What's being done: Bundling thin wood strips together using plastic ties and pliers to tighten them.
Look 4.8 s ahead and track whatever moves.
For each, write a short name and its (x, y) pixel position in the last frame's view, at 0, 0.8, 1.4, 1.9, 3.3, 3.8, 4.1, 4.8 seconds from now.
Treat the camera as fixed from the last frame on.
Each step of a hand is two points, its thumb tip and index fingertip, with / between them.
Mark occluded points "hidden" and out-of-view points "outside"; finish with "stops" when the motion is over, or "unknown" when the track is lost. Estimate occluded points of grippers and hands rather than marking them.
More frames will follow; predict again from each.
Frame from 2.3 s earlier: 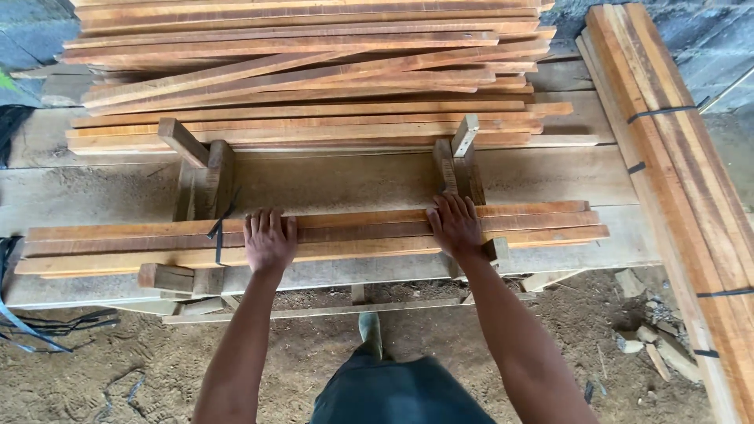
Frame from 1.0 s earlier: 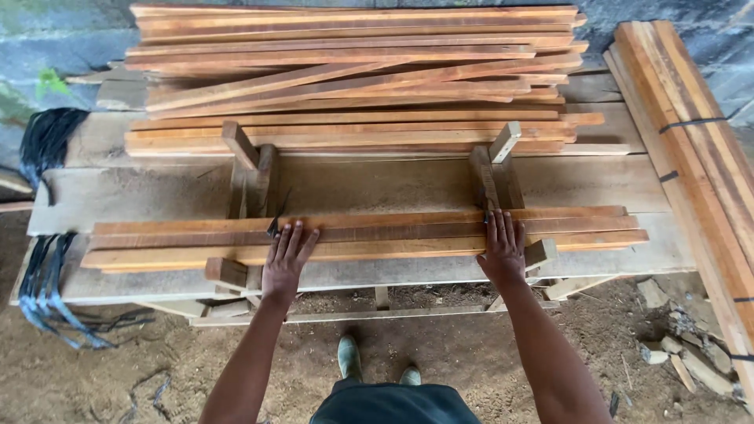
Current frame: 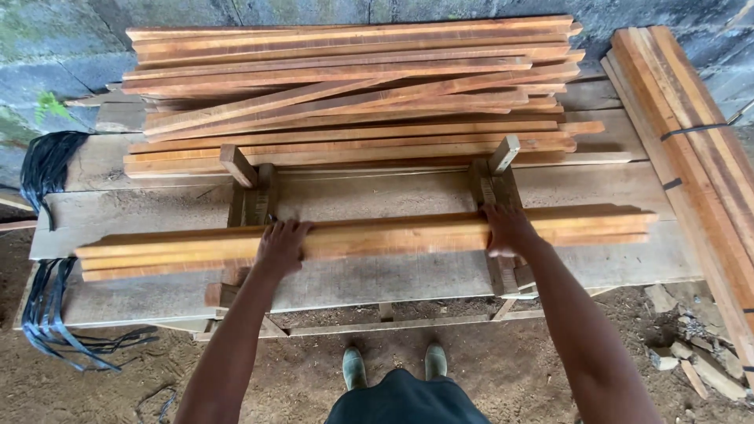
bundle of thin wood strips with black ties: (371, 239) (380, 219) (380, 221) (378, 223) (387, 223) (390, 222) (388, 220) (396, 226)
left hand: (296, 262)/(309, 226) (315, 241)/(317, 199) (380, 239)/(375, 207) (381, 240)/(374, 205) (396, 242)/(379, 208) (394, 242)/(382, 208) (399, 242)/(382, 209) (520, 235)/(509, 203)
right hand: (491, 254)/(483, 207) (469, 233)/(475, 190) (421, 237)/(425, 204) (416, 235)/(422, 201) (527, 233)/(524, 195) (536, 229)/(547, 202) (535, 229)/(547, 201) (530, 230)/(539, 199)

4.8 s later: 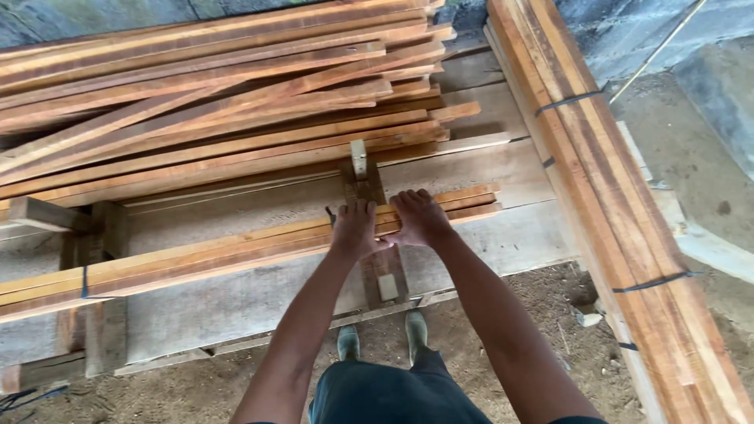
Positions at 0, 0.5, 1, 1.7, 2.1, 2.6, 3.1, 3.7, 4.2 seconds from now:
left hand: (385, 243)/(371, 208) (392, 241)/(376, 210) (407, 238)/(379, 211) (408, 241)/(379, 211) (351, 260)/(342, 210) (223, 270)/(192, 246) (220, 274)/(192, 247) (219, 276)/(187, 248) (211, 277)/(191, 246)
right hand: (386, 239)/(394, 204) (478, 225)/(475, 187) (480, 222)/(484, 192) (445, 234)/(456, 200) (358, 254)/(369, 207) (310, 256)/(326, 220) (313, 257)/(327, 223) (310, 257)/(316, 224) (276, 267)/(286, 226)

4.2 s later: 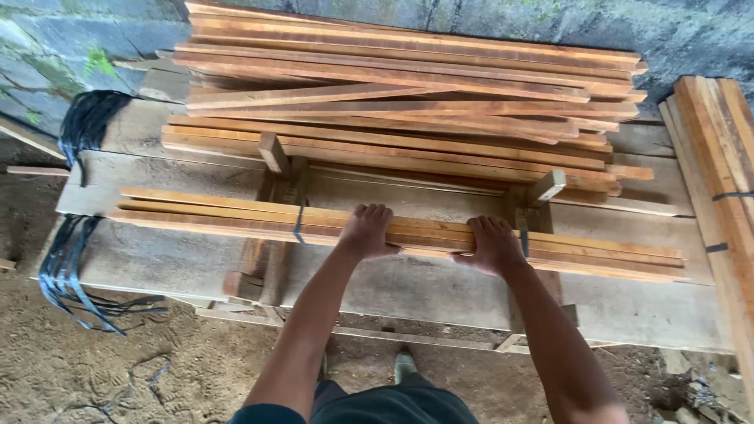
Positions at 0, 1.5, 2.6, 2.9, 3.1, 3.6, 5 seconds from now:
bundle of thin wood strips with black ties: (406, 234) (395, 235) (381, 232) (360, 237) (365, 240) (341, 240) (365, 238)
left hand: (396, 252)/(387, 220) (251, 235)/(229, 205) (242, 238)/(227, 200) (219, 241)/(215, 199) (170, 205)/(169, 205) (102, 197)/(131, 188) (135, 198)/(153, 196)
right hand: (456, 261)/(471, 226) (362, 246)/(376, 219) (296, 245)/(320, 214) (256, 243)/(283, 211) (254, 246)/(277, 215) (197, 241)/(236, 209) (165, 228)/(196, 198)

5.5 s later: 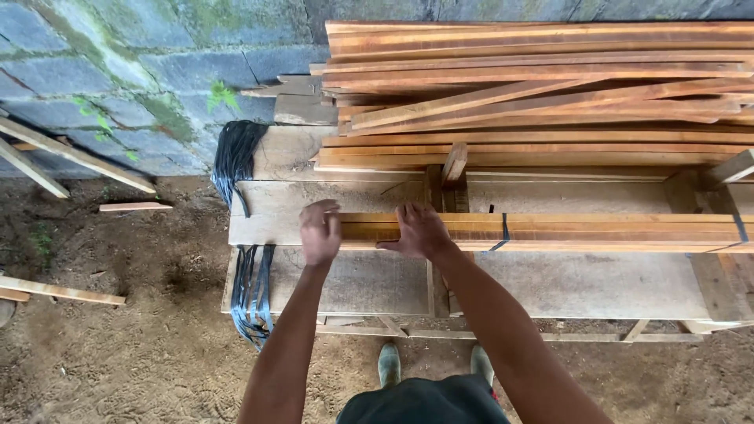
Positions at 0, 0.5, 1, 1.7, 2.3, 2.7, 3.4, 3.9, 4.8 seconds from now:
left hand: (332, 212)/(339, 206) (392, 210)/(383, 216) (399, 210)/(390, 220) (538, 248)/(546, 208) (534, 248)/(545, 211) (547, 248)/(550, 212) (587, 252)/(575, 217) (581, 251)/(567, 218) (605, 242)/(567, 210)
right hand: (379, 247)/(402, 214) (452, 247)/(447, 212) (556, 249)/(568, 218) (557, 245)/(574, 214) (558, 248)/(572, 216) (571, 249)/(574, 211) (665, 245)/(693, 216) (668, 248)/(695, 220) (670, 235)/(678, 207)

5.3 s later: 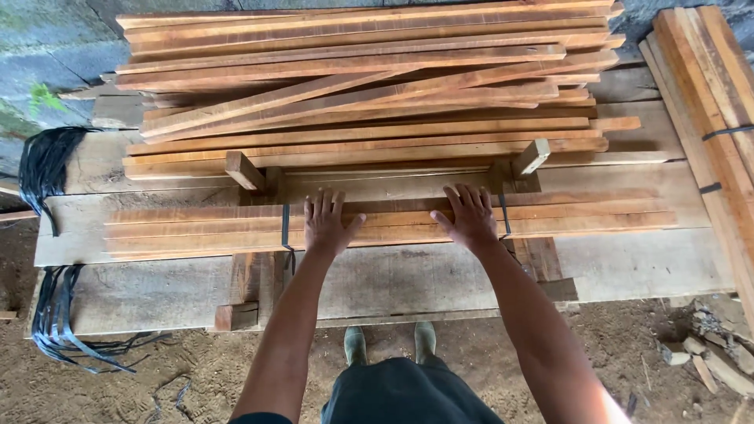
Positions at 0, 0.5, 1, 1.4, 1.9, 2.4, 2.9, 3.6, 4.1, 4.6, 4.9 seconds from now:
bundle of thin wood strips with black ties: (394, 223) (391, 220) (393, 218) (393, 214) (396, 203) (394, 197) (397, 189) (389, 187) (390, 192) (388, 193) (387, 201)
left hand: (364, 217)/(343, 195) (360, 220)/(346, 193) (341, 220)/(352, 204) (334, 232)/(352, 200) (335, 224)/(349, 190) (333, 216)/(344, 185) (366, 206)/(355, 166) (381, 201)/(377, 168) (351, 212)/(336, 181) (354, 212)/(336, 179) (352, 221)/(333, 189)
right hand: (434, 215)/(445, 188) (427, 230)/(445, 191) (458, 232)/(441, 197) (459, 232)/(440, 191) (466, 224)/(450, 181) (455, 213)/(452, 184) (424, 212)/(428, 161) (394, 200)/(401, 169) (447, 201)/(461, 171) (445, 206)/(462, 172) (452, 215)/(463, 178)

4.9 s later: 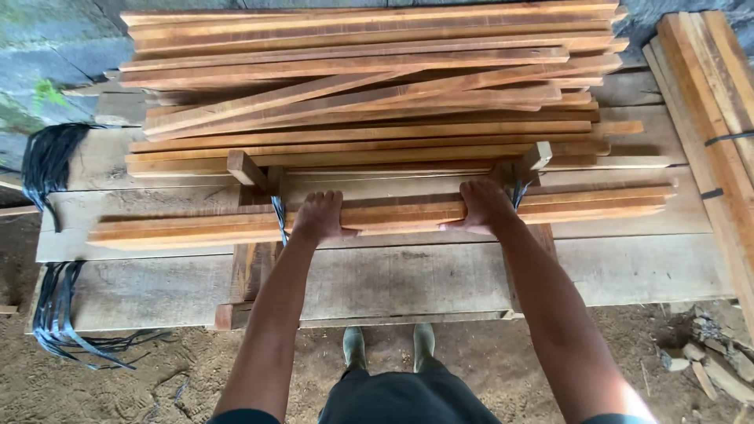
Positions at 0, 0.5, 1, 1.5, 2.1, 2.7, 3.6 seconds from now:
bundle of thin wood strips with black ties: (389, 216) (392, 232) (391, 227) (392, 221) (392, 220) (395, 217) (389, 219)
left hand: (354, 234)/(336, 202) (355, 251)/(338, 219) (357, 241)/(347, 207) (359, 220)/(341, 197) (353, 214)/(342, 194) (353, 213)/(340, 191) (336, 222)/(337, 237)
right hand: (454, 232)/(466, 196) (449, 249)/(470, 217) (452, 239)/(466, 207) (445, 222)/(466, 195) (447, 213)/(462, 191) (447, 212)/(463, 195) (410, 187)/(413, 192)

